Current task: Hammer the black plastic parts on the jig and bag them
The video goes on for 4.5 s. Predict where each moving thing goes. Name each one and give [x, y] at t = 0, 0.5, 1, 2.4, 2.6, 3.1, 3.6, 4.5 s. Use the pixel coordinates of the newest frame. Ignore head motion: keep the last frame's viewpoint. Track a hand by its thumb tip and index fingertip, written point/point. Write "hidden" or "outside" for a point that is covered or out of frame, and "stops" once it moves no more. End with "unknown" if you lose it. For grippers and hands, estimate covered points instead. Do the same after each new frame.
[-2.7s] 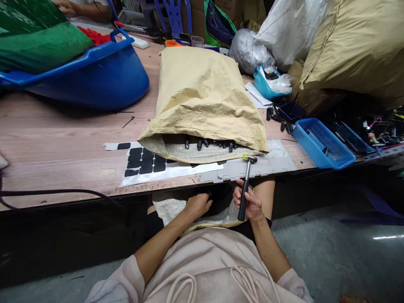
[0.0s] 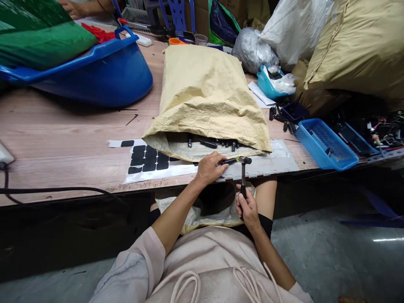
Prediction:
small hammer with black handle: [243, 182] [247, 185] [247, 184] [259, 174] [267, 164] [259, 155] [258, 161] [262, 160]
left hand: [226, 164]/[227, 161] [224, 157]/[222, 166] [226, 168]/[226, 171] [190, 159]/[191, 158] [191, 160]/[192, 159] [188, 163]/[189, 160] [186, 165]/[187, 161] [193, 164]/[193, 162]
right hand: [239, 195]/[236, 186] [246, 190]/[238, 184] [245, 189]/[237, 183] [260, 186]/[259, 179] [273, 173]/[270, 167] [267, 162]/[266, 157] [263, 166]/[268, 163] [267, 164]/[272, 163]

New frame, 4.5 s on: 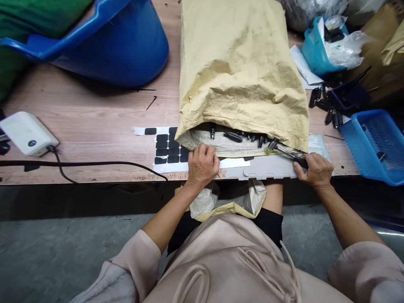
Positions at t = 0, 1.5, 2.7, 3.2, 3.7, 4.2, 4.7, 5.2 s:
small hammer with black handle: [289, 155] [284, 150] [252, 173] [267, 162] [274, 154] stops
black plastic part: hidden [237, 157] [237, 157] [240, 157] [238, 156] [247, 194] hidden hidden
left hand: [215, 156]/[214, 152] [239, 161]/[237, 155] [238, 159]/[238, 157] [239, 161]/[239, 157] [239, 160]/[238, 157] [248, 195]/[248, 191] [244, 182]/[243, 182] [218, 135]/[215, 134]
right hand: [294, 162]/[300, 160] [292, 159]/[297, 158] [253, 185]/[248, 177] [271, 173]/[269, 166] [276, 156]/[273, 149] stops

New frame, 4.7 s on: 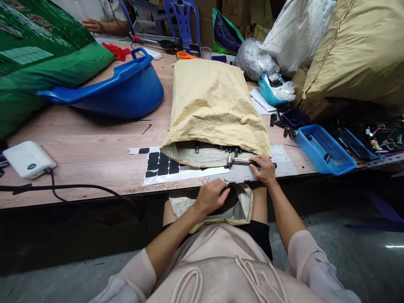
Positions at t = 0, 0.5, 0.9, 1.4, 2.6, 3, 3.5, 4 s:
small hammer with black handle: [249, 162] [249, 162] [252, 159] [242, 171] [253, 164] stops
black plastic part: hidden [201, 148] [220, 168] [221, 167] [220, 173] [225, 192] hidden hidden
left hand: [226, 188]/[226, 189] [201, 151]/[199, 151] [220, 170]/[219, 167] [220, 170]/[220, 167] [219, 176]/[217, 174] [224, 194]/[223, 192] [226, 185]/[227, 185] [226, 139]/[232, 134]
right hand: [251, 164]/[248, 160] [251, 164]/[248, 160] [253, 160]/[253, 159] [246, 176]/[242, 170] [254, 164]/[251, 161] stops

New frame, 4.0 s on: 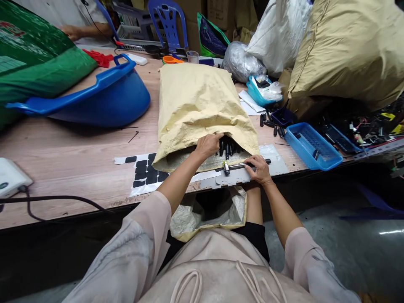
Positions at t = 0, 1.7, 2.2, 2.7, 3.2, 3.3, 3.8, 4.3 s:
black plastic part: hidden hidden hidden hidden [186, 160] [187, 161] [187, 165] [209, 170]

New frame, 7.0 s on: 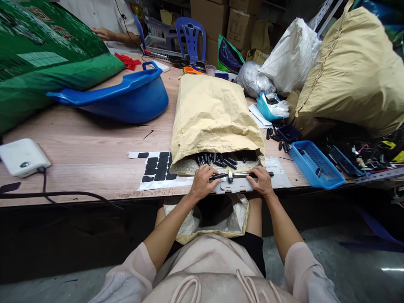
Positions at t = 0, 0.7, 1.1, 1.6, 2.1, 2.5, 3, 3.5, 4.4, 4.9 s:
small hammer with black handle: [247, 175] [248, 175] [248, 175] [247, 175] [248, 174] [248, 174] [237, 175] [235, 176] [247, 175] [247, 174]
black plastic part: [218, 177] [227, 205] hidden hidden hidden hidden hidden hidden hidden hidden
black plastic part: hidden hidden hidden [213, 166] [215, 174] stops
left hand: [220, 180]/[219, 177] [227, 207]/[228, 205] [225, 165]/[221, 165] [214, 168]/[211, 168] [215, 176]/[214, 174] [216, 175]/[216, 172] [217, 174]/[217, 171] [217, 174]/[217, 172] [217, 175]/[216, 172] [218, 177]/[217, 176]
right hand: [248, 175]/[247, 173] [247, 175]/[247, 173] [247, 175]/[247, 173] [248, 175]/[247, 173] [247, 175]/[247, 173] [247, 174]/[246, 173] [240, 175]/[238, 175] [237, 176]/[235, 176] [246, 174]/[246, 173] [246, 175]/[246, 173]

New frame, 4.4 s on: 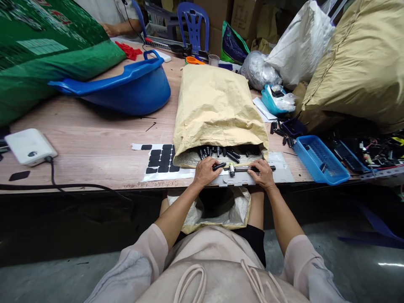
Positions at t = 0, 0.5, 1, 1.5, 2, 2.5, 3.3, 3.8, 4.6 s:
black plastic part: [219, 166] [219, 168] [218, 202] hidden hidden hidden hidden hidden hidden
black plastic part: hidden hidden hidden [235, 158] [228, 158] [225, 161] [222, 165] stops
left hand: [219, 169]/[219, 166] [221, 171]/[219, 169] [218, 206]/[219, 202] [235, 163]/[235, 162] [230, 158]/[225, 157] [230, 157]/[227, 153] [222, 167]/[223, 164] stops

